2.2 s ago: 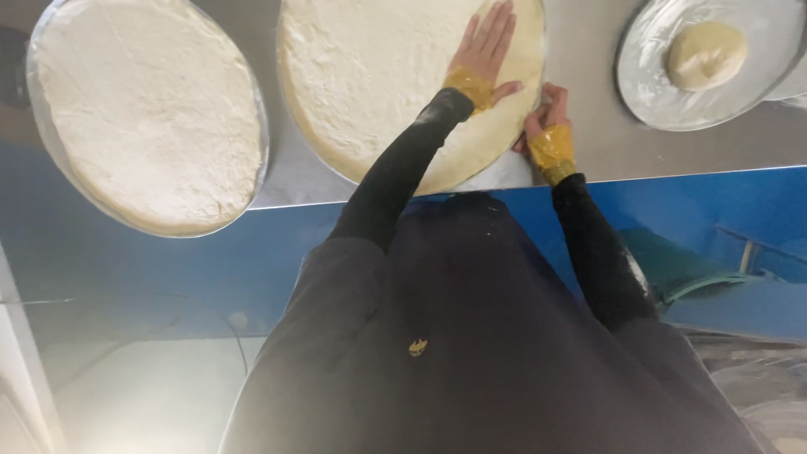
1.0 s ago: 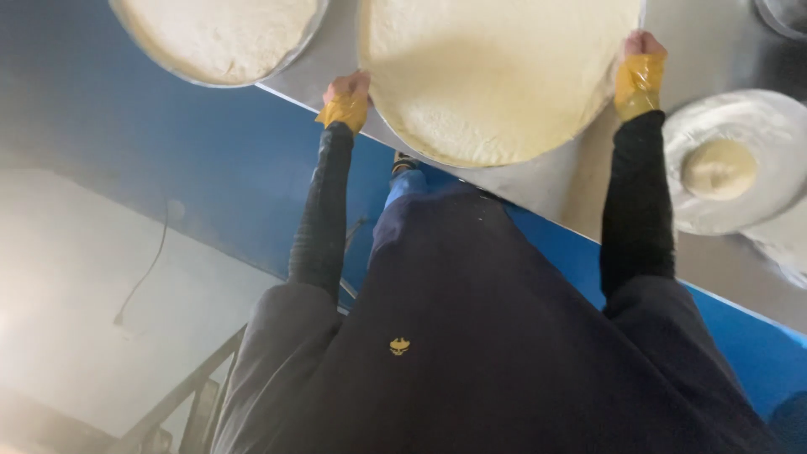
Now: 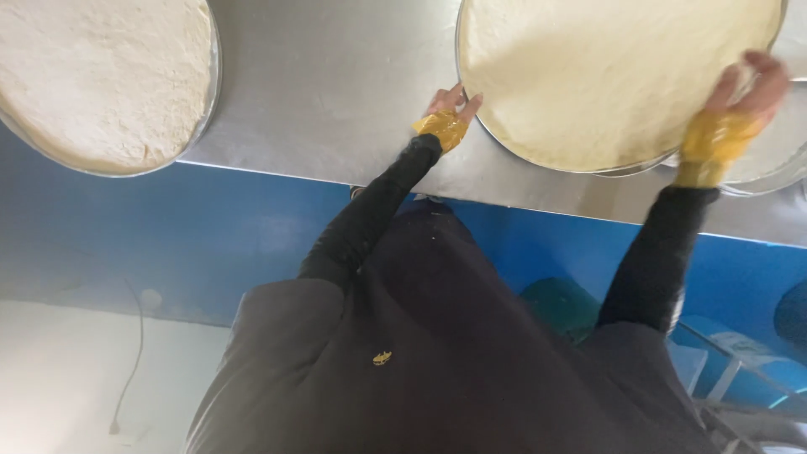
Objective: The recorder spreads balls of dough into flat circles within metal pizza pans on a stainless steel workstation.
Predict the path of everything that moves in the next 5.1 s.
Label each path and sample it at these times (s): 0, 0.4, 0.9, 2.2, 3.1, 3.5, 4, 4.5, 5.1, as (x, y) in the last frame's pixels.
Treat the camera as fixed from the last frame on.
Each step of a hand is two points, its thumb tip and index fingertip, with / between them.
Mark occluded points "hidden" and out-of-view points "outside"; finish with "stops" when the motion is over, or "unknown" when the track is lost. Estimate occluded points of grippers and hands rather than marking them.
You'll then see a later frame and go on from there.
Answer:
round metal pizza pan with flattened dough: (618, 50) (580, 126) stops
round metal pizza pan with flattened dough: (101, 66) (101, 66) (101, 66) (327, 102) (322, 110) (308, 107) (289, 106) (283, 95) (302, 118)
left hand: (479, 102)/(469, 88) (348, 111)/(348, 97) (53, 162)/(50, 163) (267, 120)/(253, 115) (283, 120)/(272, 118) (279, 119)/(268, 117) (278, 121)/(268, 118) (317, 167)/(313, 167) (282, 142)/(280, 139)
right hand: (726, 81)/(738, 63) (564, 115)/(570, 101) (509, 115)/(513, 105) (356, 206)/(318, 158) (324, 175)/(289, 135) (298, 144)/(265, 113) (266, 119)/(243, 88) (322, 179)/(290, 149) (311, 168)/(280, 135)

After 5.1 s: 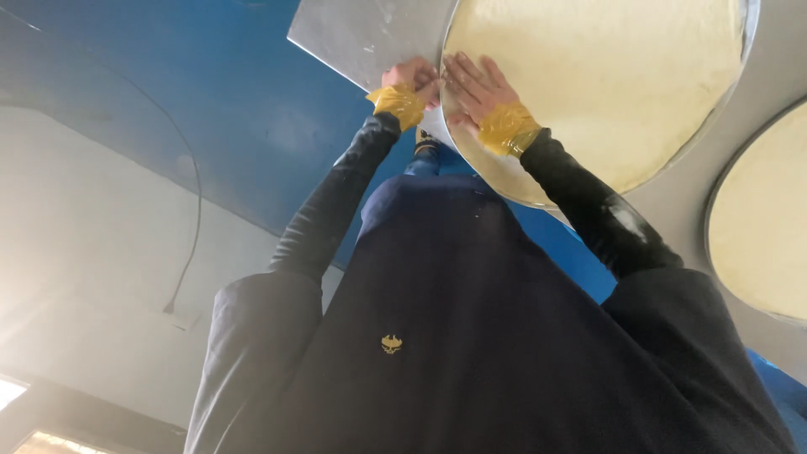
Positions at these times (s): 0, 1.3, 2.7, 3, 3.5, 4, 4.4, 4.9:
round metal pizza pan with flattened dough: (593, 76) (583, 82) (585, 97) (590, 84) (581, 101) (581, 104) (584, 97) (590, 104)
left hand: (438, 76)/(435, 72) (434, 88)/(430, 80) (443, 102)/(436, 94) (441, 99)/(437, 94) (438, 99)/(435, 90) (442, 101)/(432, 95) (446, 122)/(437, 117) (440, 98)/(437, 88)
right hand: (452, 118)/(447, 69) (445, 104)/(445, 53) (446, 96)/(453, 41) (441, 91)/(454, 34) (444, 144)/(447, 78) (437, 103)/(452, 40) (453, 135)/(448, 78) (439, 123)/(455, 58)

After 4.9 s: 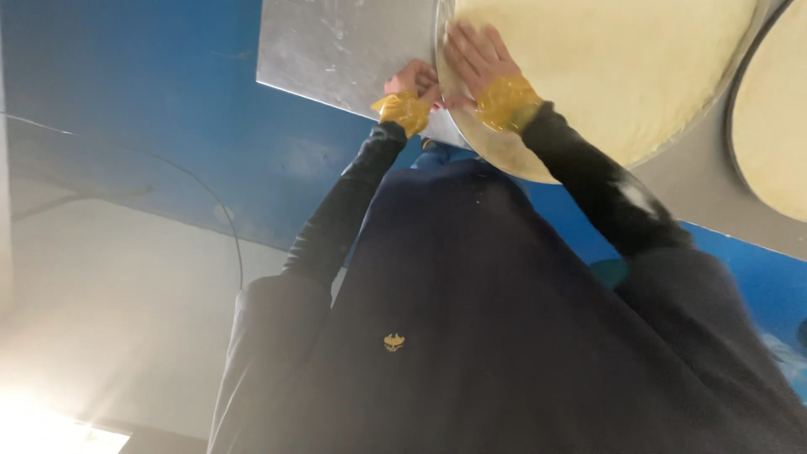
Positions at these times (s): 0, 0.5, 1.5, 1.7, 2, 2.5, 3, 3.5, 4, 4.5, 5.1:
round metal pizza pan with flattened dough: (595, 61) (592, 60) (594, 57) (596, 54) (596, 45) (596, 49) (600, 45) (602, 39) (582, 52) (584, 54) (570, 42)
left hand: (438, 91)/(433, 82) (440, 89)/(434, 83) (443, 83)/(435, 79) (445, 78)/(435, 75) (444, 79)/(436, 76) (442, 81)/(436, 78) (441, 76)/(435, 75) (444, 75)/(438, 75) (429, 89)/(424, 85) (430, 91)/(425, 86) (419, 80)/(410, 68)
right hand: (442, 118)/(444, 49) (435, 80)/(446, 4) (448, 97)/(448, 34) (445, 73)/(452, 8) (446, 51)/outside (445, 101)/(446, 38) (435, 50)/outside (434, 2)/outside (436, 137)/(430, 70) (429, 84)/(439, 14) (418, 112)/(417, 47)

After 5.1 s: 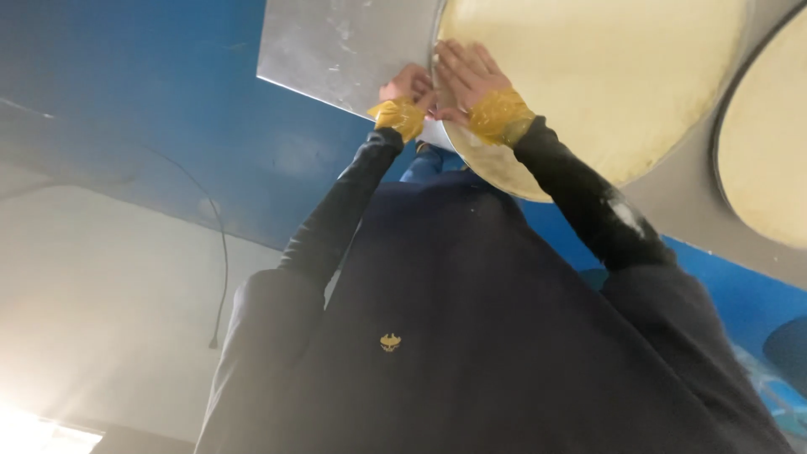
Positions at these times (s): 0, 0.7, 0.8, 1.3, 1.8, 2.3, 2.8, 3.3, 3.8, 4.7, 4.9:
round metal pizza pan with flattened dough: (588, 68) (589, 68) (591, 71) (575, 76) (560, 87) (561, 88) (543, 90) (547, 89) (540, 81) (535, 72) (536, 76)
left hand: (435, 95)/(427, 82) (441, 98)/(431, 90) (442, 97)/(433, 90) (433, 135)/(428, 122) (416, 117)/(411, 108) (419, 117)/(414, 112) (402, 117)/(393, 81) (402, 117)/(393, 79) (399, 118)/(389, 82) (390, 106)/(381, 96) (389, 109)/(382, 101)
right hand: (434, 127)/(436, 64) (438, 74)/(453, 14) (438, 64)/(456, 6) (435, 156)/(429, 93) (422, 142)/(415, 82) (412, 98)/(422, 36) (411, 125)/(408, 62) (404, 68)/(417, 13) (405, 10)/outside (388, 55)/outside (403, 9)/outside

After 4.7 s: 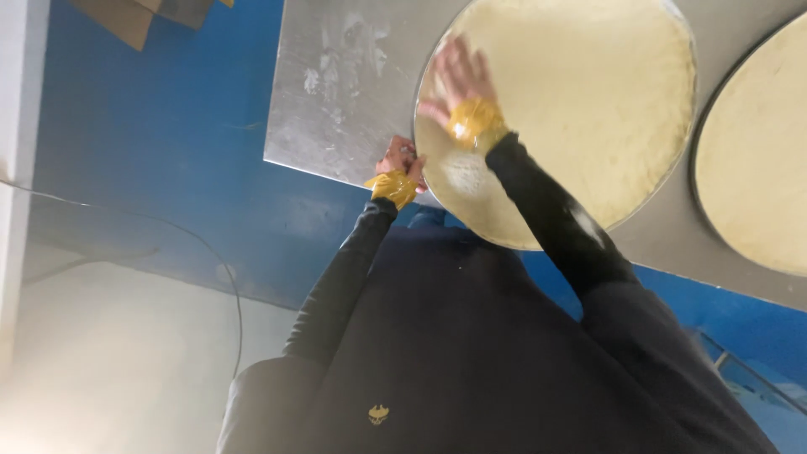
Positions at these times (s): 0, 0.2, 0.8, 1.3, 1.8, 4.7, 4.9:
round metal pizza pan with flattened dough: (555, 116) (554, 118) (529, 168) (525, 167) (554, 165) (574, 171) (570, 179)
left hand: (420, 160)/(411, 151) (419, 162)/(411, 155) (507, 217)/(513, 146) (548, 267)/(579, 204) (609, 286)/(639, 231) unknown
right hand: (417, 116)/(438, 55) (428, 76)/(465, 22) (644, 210)/(649, 197) (629, 213)/(633, 212) (648, 216)/(651, 220) (662, 223)/(669, 222) (662, 224)/(667, 225)

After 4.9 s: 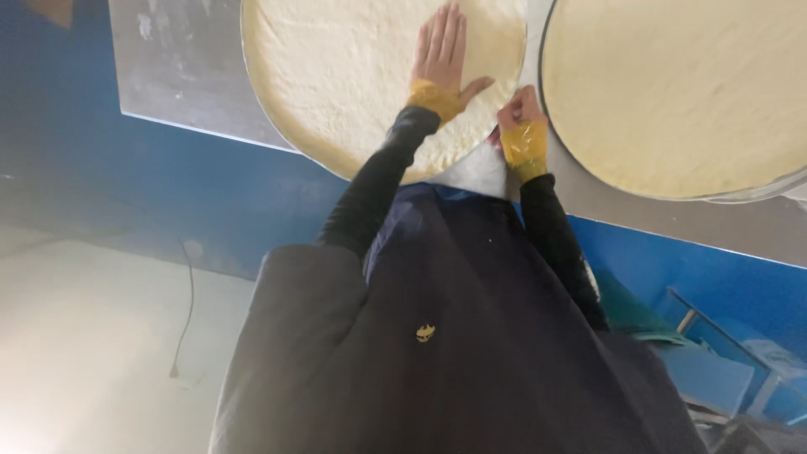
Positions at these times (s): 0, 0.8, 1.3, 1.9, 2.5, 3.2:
round metal pizza pan with flattened dough: (383, 61) (391, 99) (384, 96) (346, 97) (327, 108) (301, 86)
right hand: (502, 109)/(507, 109) (508, 118)/(514, 117) (503, 123)/(509, 121) (472, 131)/(480, 130) (458, 131)/(460, 129) (434, 160)/(435, 164)

